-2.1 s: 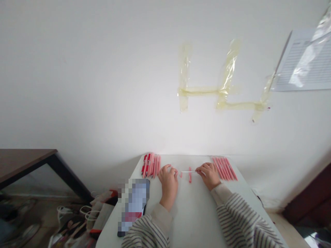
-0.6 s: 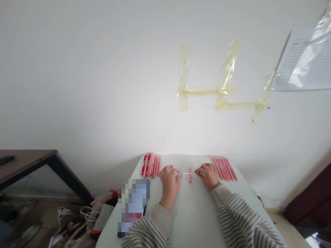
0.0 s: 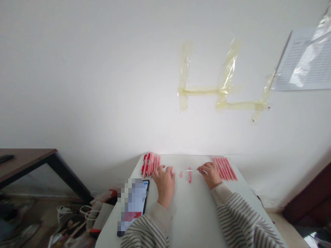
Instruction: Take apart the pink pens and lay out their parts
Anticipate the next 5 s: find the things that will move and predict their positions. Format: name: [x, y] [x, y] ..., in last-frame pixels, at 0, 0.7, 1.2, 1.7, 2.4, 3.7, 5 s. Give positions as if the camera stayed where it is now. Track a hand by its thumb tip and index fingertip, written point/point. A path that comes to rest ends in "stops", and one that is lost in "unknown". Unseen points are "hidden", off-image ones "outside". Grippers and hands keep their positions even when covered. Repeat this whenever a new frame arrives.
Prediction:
pink pen front barrel: [173, 172] [175, 170] [178, 169] [178, 170] [179, 171] [185, 174] [183, 172]
left hand: [172, 174]/[171, 169] [170, 173]/[171, 173] [173, 173]/[175, 172] [174, 173]/[175, 172] [175, 173]/[177, 171] [182, 176]/[183, 174] [179, 173]/[180, 172]

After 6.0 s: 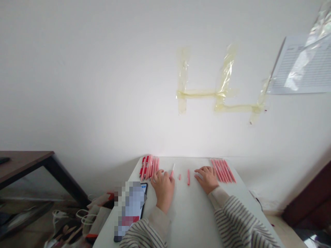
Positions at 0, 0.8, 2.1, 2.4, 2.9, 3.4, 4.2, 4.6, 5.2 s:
left hand: [170, 176]/[170, 178] [173, 177]/[171, 176] [172, 177]/[169, 176] [179, 177]/[177, 176] [181, 178]/[180, 179] [177, 175]/[177, 176] [175, 174]/[175, 174] stops
right hand: [197, 174]/[195, 171] [197, 175]/[195, 173] [197, 175]/[195, 173] [197, 174]/[195, 173] [197, 174]/[195, 172] [190, 177]/[188, 175] [187, 175]/[182, 174] [186, 177]/[182, 177] [185, 175]/[182, 174]

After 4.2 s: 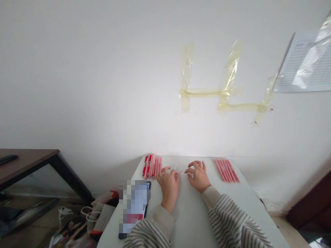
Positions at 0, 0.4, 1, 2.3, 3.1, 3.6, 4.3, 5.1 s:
left hand: [177, 174]/[177, 174] [176, 173]/[176, 173] [175, 173]/[176, 173] [180, 174]/[180, 173] [182, 174]/[182, 174] [182, 174]/[183, 174] stops

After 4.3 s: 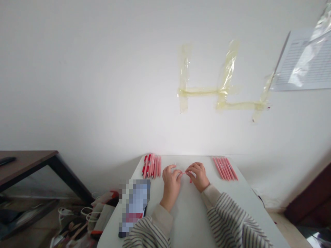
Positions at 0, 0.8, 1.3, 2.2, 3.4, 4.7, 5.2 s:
pink pen rear barrel: [191, 180] [191, 180] [191, 180] [190, 177] [188, 170] stops
right hand: [187, 172]/[185, 172] [187, 171]/[186, 172] [187, 172]/[185, 172] [194, 172]/[189, 171] [194, 168]/[191, 167] stops

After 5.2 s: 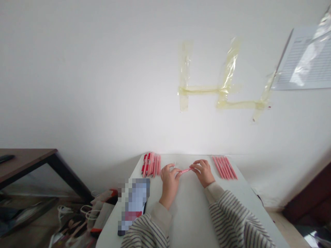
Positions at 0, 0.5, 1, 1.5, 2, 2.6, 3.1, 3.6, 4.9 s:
white ink refill: [175, 164] [175, 164] [175, 164] [175, 164] [175, 164] [174, 165] [174, 165] [175, 165] [183, 166]
pink pen rear barrel: [186, 170] [187, 165] [190, 163] [194, 162] stops
left hand: [180, 172]/[181, 172] [178, 173]/[178, 171] [177, 173]/[178, 172] [176, 173]/[177, 171] [176, 174]/[178, 171] [175, 175]/[176, 171] [175, 175]/[174, 171] [172, 172]/[172, 173] [172, 172]/[175, 170]
right hand: [192, 168]/[189, 167] [193, 167]/[191, 166] [193, 167]/[192, 165] [195, 166]/[194, 166] [194, 169]/[194, 168] [195, 167]/[194, 166] [195, 168]/[193, 167] [194, 168]/[193, 167] [199, 164]/[197, 164]

